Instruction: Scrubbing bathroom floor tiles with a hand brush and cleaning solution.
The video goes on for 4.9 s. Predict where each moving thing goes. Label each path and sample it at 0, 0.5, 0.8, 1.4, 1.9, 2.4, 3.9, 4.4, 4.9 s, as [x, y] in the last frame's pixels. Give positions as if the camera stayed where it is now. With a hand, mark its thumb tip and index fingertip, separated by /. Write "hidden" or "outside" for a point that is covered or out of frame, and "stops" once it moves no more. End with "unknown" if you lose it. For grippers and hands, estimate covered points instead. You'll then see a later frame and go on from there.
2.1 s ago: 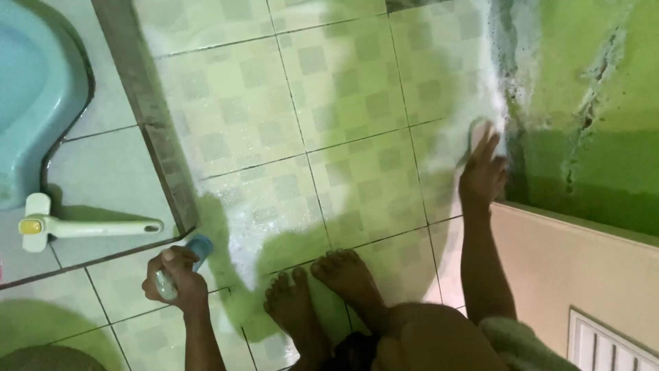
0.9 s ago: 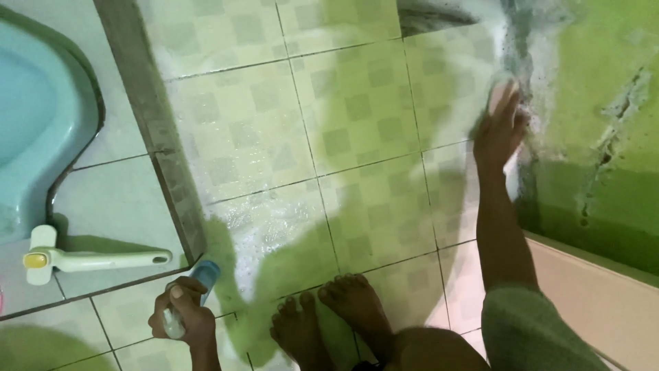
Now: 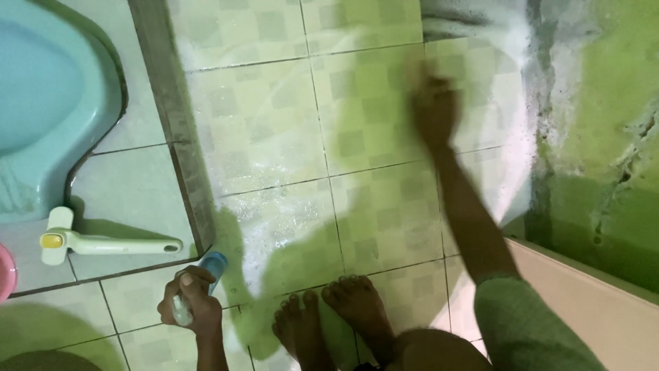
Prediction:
pale pink scrub brush: [420, 80] [345, 75] [241, 197] [502, 165] [302, 175] [487, 173] [346, 246] [389, 172] [261, 191]
blue spray bottle with white trigger: [200, 283] [217, 282] [219, 286] [265, 290] [258, 310] [183, 329] [192, 318] [193, 315] outside
left hand: [185, 274]/[205, 289] [233, 263]/[236, 262] [237, 268]/[232, 253] [301, 274]/[292, 251] [275, 293]/[261, 268] [170, 308]/[173, 298] [188, 298]/[168, 306] [195, 302]/[172, 288] outside
right hand: [420, 89]/[426, 63] [343, 91]/[352, 59] [252, 214]/[235, 194] [485, 172]/[520, 160] [299, 192]/[306, 168] [471, 185]/[503, 168] [354, 248]/[360, 263] [377, 183]/[394, 160] [273, 200]/[277, 188]

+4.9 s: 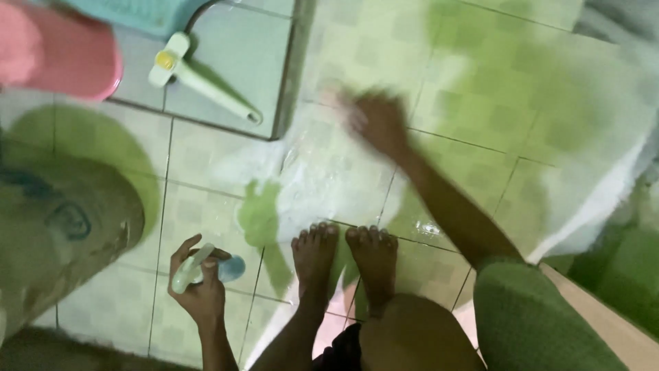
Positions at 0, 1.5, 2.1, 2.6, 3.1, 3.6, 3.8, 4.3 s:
pale pink scrub brush: [345, 108] [488, 235] [490, 225] [491, 224] [289, 261] [474, 230] [310, 226] [476, 275]
blue spray bottle with white trigger: [209, 271] [271, 267] [292, 268] [299, 273] [252, 264] [227, 248] [234, 244] [242, 239]
left hand: [210, 253]/[200, 237] [308, 266]/[305, 258] [327, 265]/[326, 247] [318, 270]/[313, 234] [272, 251]/[266, 241] [227, 227]/[224, 225] [233, 222]/[231, 224] [241, 217]/[237, 220]
right hand: [352, 121]/[359, 113] [470, 239]/[504, 237] [473, 233]/[505, 226] [474, 230]/[506, 225] [289, 264]/[281, 260] [453, 230]/[486, 220] [315, 234]/[306, 219] [462, 279]/[491, 270]

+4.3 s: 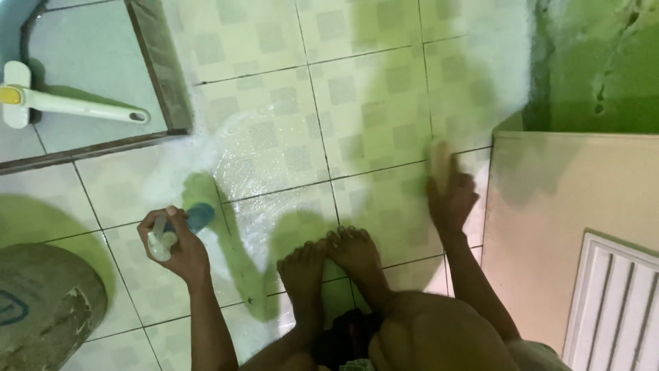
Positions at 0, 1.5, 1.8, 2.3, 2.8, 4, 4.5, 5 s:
pale pink scrub brush: [441, 167] [258, 231] [408, 143] [254, 195] [406, 55] [462, 29] [238, 191] [499, 40]
left hand: [168, 207]/[166, 212] [172, 212]/[171, 210] [173, 215]/[174, 210] [169, 218]/[175, 216] [171, 217]/[175, 218] [170, 221]/[175, 220] [169, 217]/[180, 220] [170, 223]/[174, 222]
right hand: [430, 178]/[451, 155] [263, 235]/[240, 229] [396, 160]/[406, 139] [269, 202]/[276, 198] [390, 63]/[416, 46] [451, 29]/[481, 10] [250, 197]/[214, 187] [481, 41]/[521, 20]

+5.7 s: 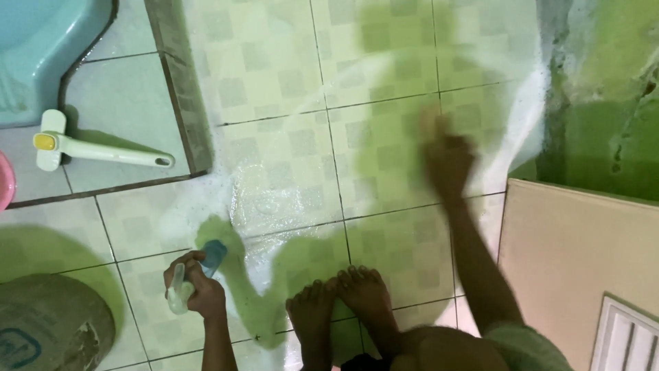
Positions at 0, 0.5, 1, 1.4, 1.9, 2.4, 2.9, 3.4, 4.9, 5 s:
pale pink scrub brush: [432, 130] [334, 67] [253, 170] [227, 126] [264, 194] [249, 233] [465, 156] [309, 243] [497, 209] [502, 206]
right hand: [441, 141]/[442, 113] [337, 83]/[339, 56] [259, 170]/[234, 159] [239, 133]/[213, 114] [278, 195]/[249, 188] [261, 242]/[240, 229] [445, 162]/[480, 146] [309, 253]/[302, 238] [482, 221]/[515, 210] [488, 216]/[521, 208]

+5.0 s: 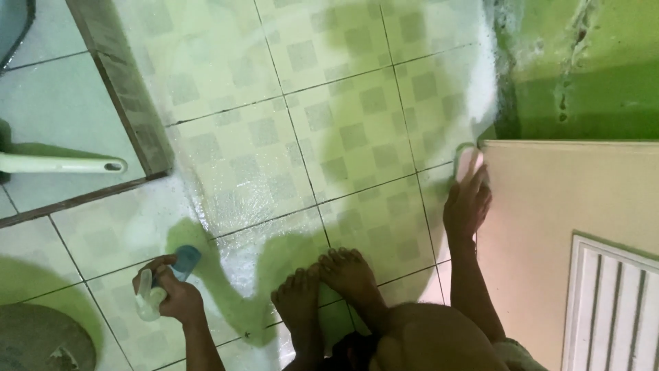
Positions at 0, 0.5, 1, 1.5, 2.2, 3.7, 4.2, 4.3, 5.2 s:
pale pink scrub brush: [468, 169] [447, 101] [297, 182] [312, 79] [459, 56] [199, 79] outside [470, 18] outside
right hand: [456, 181]/[486, 169] [432, 107]/[460, 89] [306, 181]/[284, 178] [317, 97]/[318, 66] [448, 60]/[479, 45] [214, 99]/[194, 58] outside [460, 31]/[492, 3] [339, 4]/outside

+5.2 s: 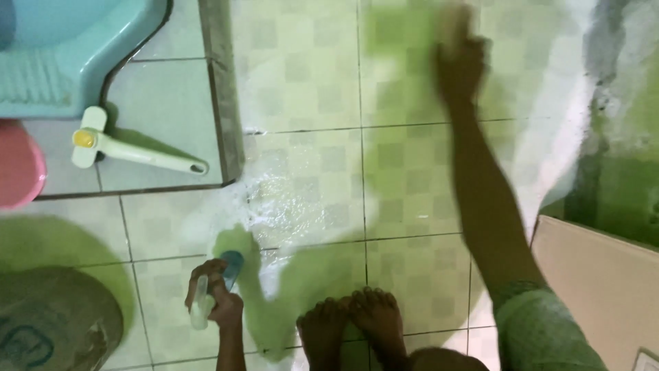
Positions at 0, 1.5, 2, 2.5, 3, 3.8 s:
pale pink scrub brush: [453, 31] [426, 166] [290, 152] [547, 130] [276, 186] [427, 141]
right hand: [440, 46]/[470, 10] [418, 176]/[425, 148] [285, 168]/[288, 135] [519, 121]/[569, 107] [280, 207]/[278, 172] [406, 146]/[431, 140]

